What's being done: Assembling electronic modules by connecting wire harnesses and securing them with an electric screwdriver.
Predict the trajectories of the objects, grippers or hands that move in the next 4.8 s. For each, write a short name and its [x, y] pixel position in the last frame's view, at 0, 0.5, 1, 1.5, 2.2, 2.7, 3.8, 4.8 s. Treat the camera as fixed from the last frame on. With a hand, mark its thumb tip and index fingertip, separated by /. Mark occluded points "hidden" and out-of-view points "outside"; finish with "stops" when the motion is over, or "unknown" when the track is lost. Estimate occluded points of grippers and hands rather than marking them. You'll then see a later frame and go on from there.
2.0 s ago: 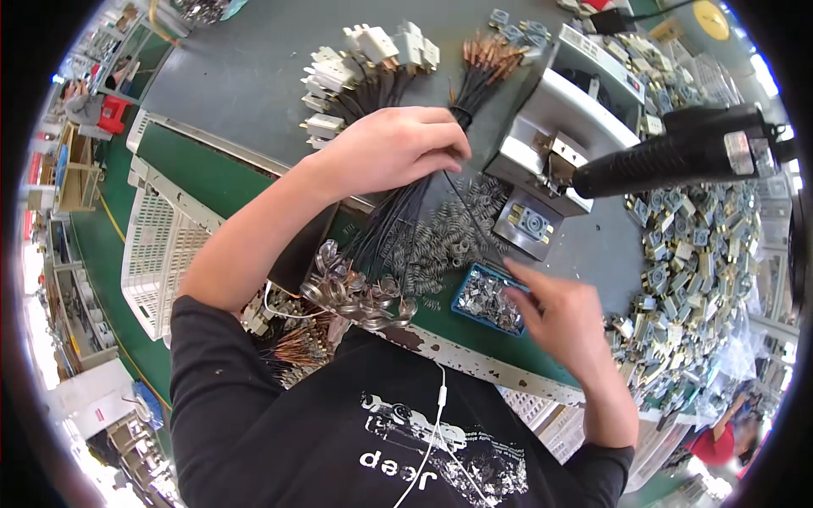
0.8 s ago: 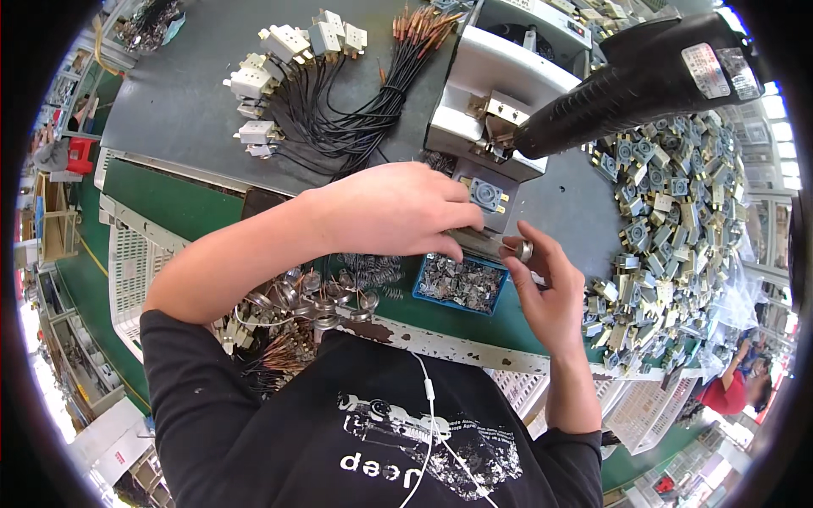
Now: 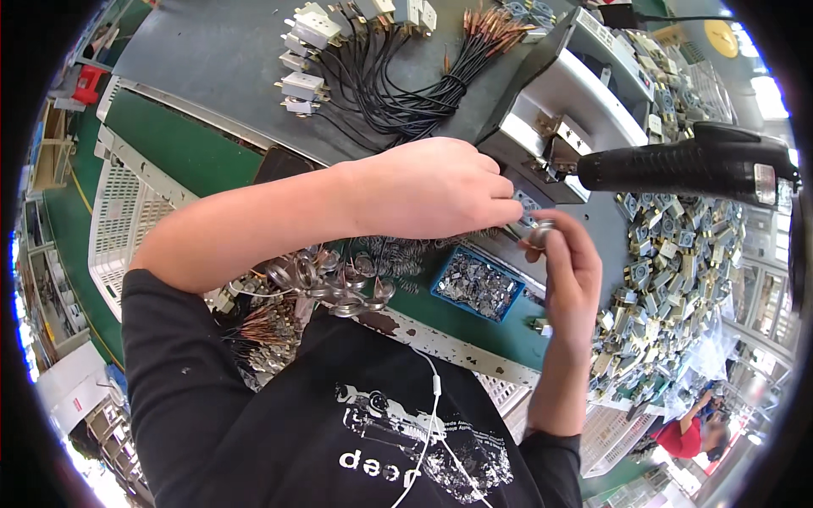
black electric screwdriver: [692, 169] [692, 169] [692, 169] [699, 164] [705, 186] [698, 180] [701, 181] [678, 230]
black wire with round metal cap: [540, 234] [509, 249] [535, 214] [519, 202] stops
left hand: [489, 226]/[490, 214] [482, 242]/[472, 219] [505, 224]/[537, 202] [500, 210]/[515, 191] [497, 206]/[512, 198] [502, 213]/[520, 199] [498, 209]/[516, 199] [500, 211]/[517, 192]
right hand: [557, 232]/[541, 210] [509, 261]/[513, 224] [668, 261]/[692, 230] [696, 135]/[730, 104] [713, 132]/[777, 154] [703, 121]/[771, 144] unknown

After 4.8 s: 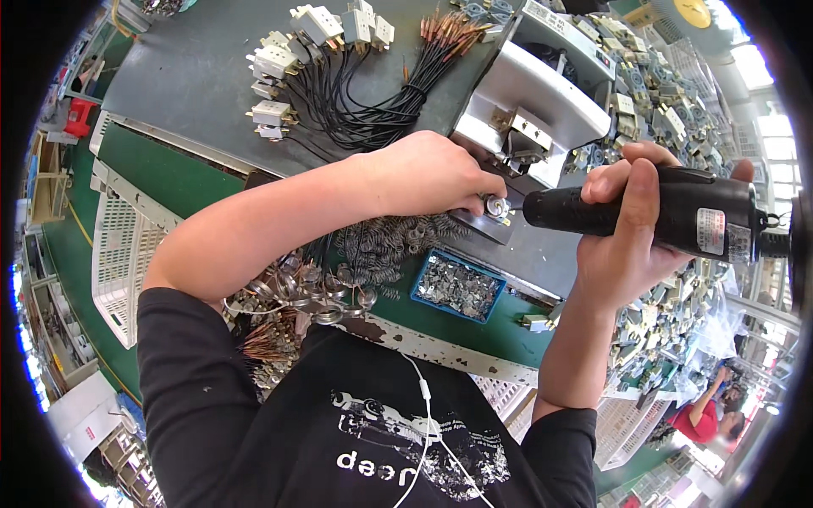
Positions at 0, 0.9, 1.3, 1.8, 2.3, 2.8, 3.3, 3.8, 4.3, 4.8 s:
black electric screwdriver: [648, 211] [633, 203] [623, 205] [675, 211] [661, 171] [652, 138] [648, 109] [653, 120] [643, 183] [624, 155]
left hand: [474, 214]/[490, 194] [474, 212]/[494, 196] [473, 211]/[480, 196] [443, 294]/[444, 290] [449, 300]/[464, 295] [463, 290]/[468, 288] [469, 215]/[467, 204] [470, 218]/[468, 207] [465, 215]/[468, 208] [464, 213]/[467, 209]
right hand: [641, 163]/[731, 155] [602, 155]/[712, 140] [575, 154]/[703, 129] [724, 173]/[713, 130] [664, 111]/[760, 148] [645, 83]/[738, 83] [603, 77]/[681, 13] [608, 61]/[682, 55] [607, 123]/[716, 108] [566, 113]/[687, 86]

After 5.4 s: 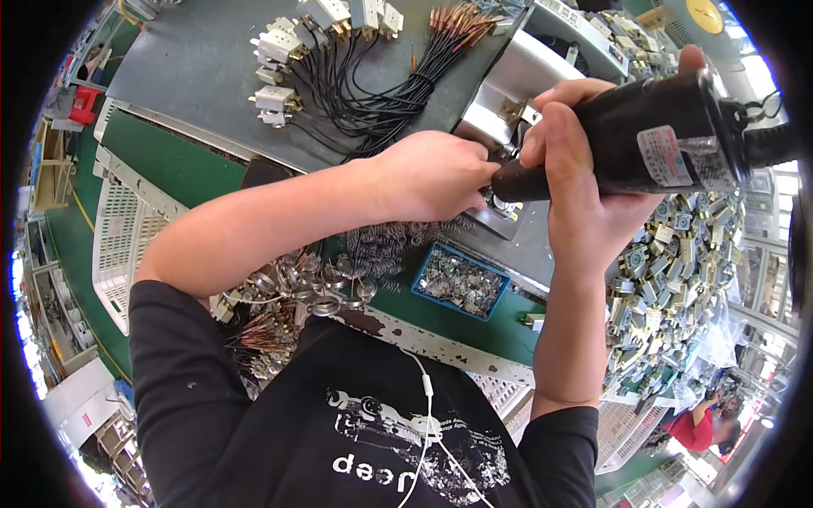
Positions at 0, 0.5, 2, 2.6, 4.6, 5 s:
black electric screwdriver: [622, 144] [616, 153] [678, 158] stops
gray thermostat module with brass tabs: hidden hidden hidden [606, 218] [510, 206] [510, 206]
left hand: [478, 208]/[471, 185] [478, 210]/[473, 186] [412, 134]/[417, 121] [410, 151]/[414, 146] [490, 204]/[495, 191] [492, 206]/[498, 195]
right hand: [545, 104]/[653, 59] [535, 108]/[664, 51] [614, 212]/[619, 190] [606, 240]/[617, 206] [497, 251]/[500, 242] [487, 280]/[503, 241]

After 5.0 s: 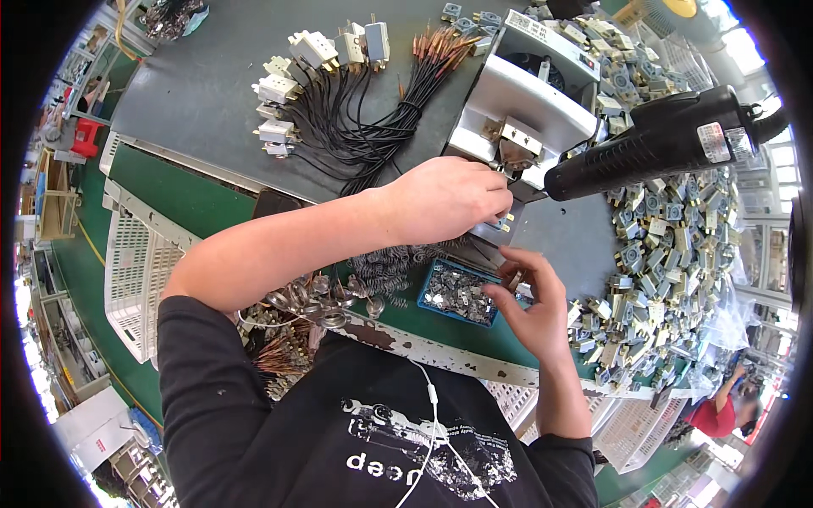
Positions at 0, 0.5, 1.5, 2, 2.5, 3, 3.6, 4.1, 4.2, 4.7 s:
black electric screwdriver: [650, 146] [650, 146] [650, 146] [650, 146] [657, 152] [654, 156] [629, 116] [650, 192] [644, 199] [625, 199]
black wire with round metal cap: [514, 279] [523, 272] [496, 251] [504, 212] [493, 211] stops
left hand: [485, 218]/[490, 208] [481, 229]/[487, 213] [467, 253]/[458, 233] [479, 228]/[508, 207] [475, 220]/[491, 201] stops
right hand: [488, 288]/[499, 250] [503, 286]/[519, 252] [493, 265]/[493, 232] [618, 243]/[638, 207] [660, 123]/[702, 86] [659, 101]/[739, 98] [584, 55]/[685, 33] [636, 134]/[722, 112] [636, 150]/[726, 129] [587, 150]/[692, 127]

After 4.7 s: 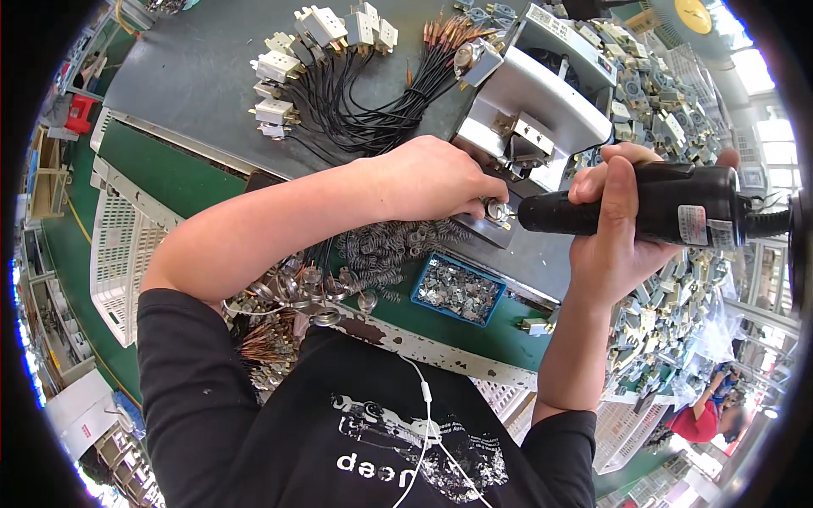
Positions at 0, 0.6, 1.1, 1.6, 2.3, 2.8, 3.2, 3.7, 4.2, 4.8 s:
black electric screwdriver: [635, 208] [625, 211] [662, 241] [665, 187] [637, 96] [656, 179] [637, 183] [620, 157] [609, 133] [611, 168]
left hand: [475, 216]/[492, 198] [475, 216]/[490, 201] [461, 269]/[469, 265] [453, 300]/[459, 291] [469, 269]/[480, 265] [473, 220]/[473, 209] [469, 217]/[471, 208] [464, 215]/[470, 207] [469, 215]/[472, 202] [471, 218]/[466, 194]
right hand: [608, 156]/[709, 146] [584, 167]/[612, 152] [692, 210]/[681, 171] [689, 139]/[766, 162] [619, 60]/[665, 6] [630, 106]/[718, 99] [601, 130]/[715, 126] [562, 112]/[694, 89] [555, 105]/[651, 48] [545, 133]/[676, 84]

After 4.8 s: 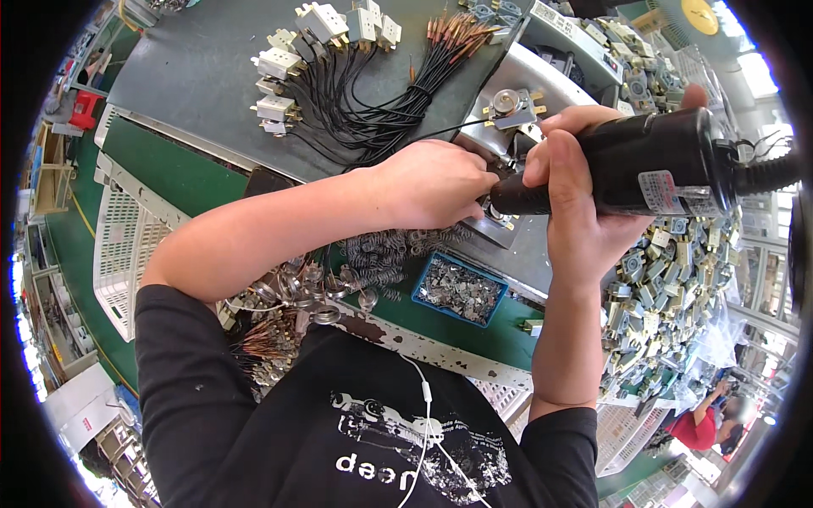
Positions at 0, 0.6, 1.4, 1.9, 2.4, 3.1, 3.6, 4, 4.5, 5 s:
black electric screwdriver: [616, 169] [665, 241] [677, 168] stops
gray thermostat module with brass tabs: [513, 112] [513, 112] [436, 47] [459, 56] [388, 20] [409, 23] stops
gray thermostat module with brass tabs: [500, 217] [503, 215] [397, 150] [325, 22] stops
gray thermostat module with brass tabs: hidden hidden hidden hidden hidden [646, 208] [592, 248] [519, 221] [500, 205] [494, 205]
black wire with round metal cap: [506, 102] [506, 102] [425, 43] [445, 51] hidden hidden hidden hidden hidden hidden
black wire with round metal cap: [502, 211] [502, 213] [389, 148] hidden hidden hidden hidden hidden hidden hidden
left hand: [474, 217]/[469, 193] [479, 223]/[505, 199] [397, 188]/[426, 158] [347, 147]/[379, 123] [383, 116]/[400, 106] [417, 171]/[421, 159] [430, 167]/[446, 151] [424, 155]/[435, 138] [378, 141]/[393, 127] [326, 180]/[337, 179]
right hand: [548, 131]/[684, 83] [669, 192]/[754, 164] [519, 245]/[564, 211] [393, 210]/[372, 158] [447, 238]/[418, 213] [635, 214]/[653, 202] [604, 259]/[603, 227] [525, 240]/[537, 205] [513, 227]/[513, 206] [498, 237]/[491, 216]

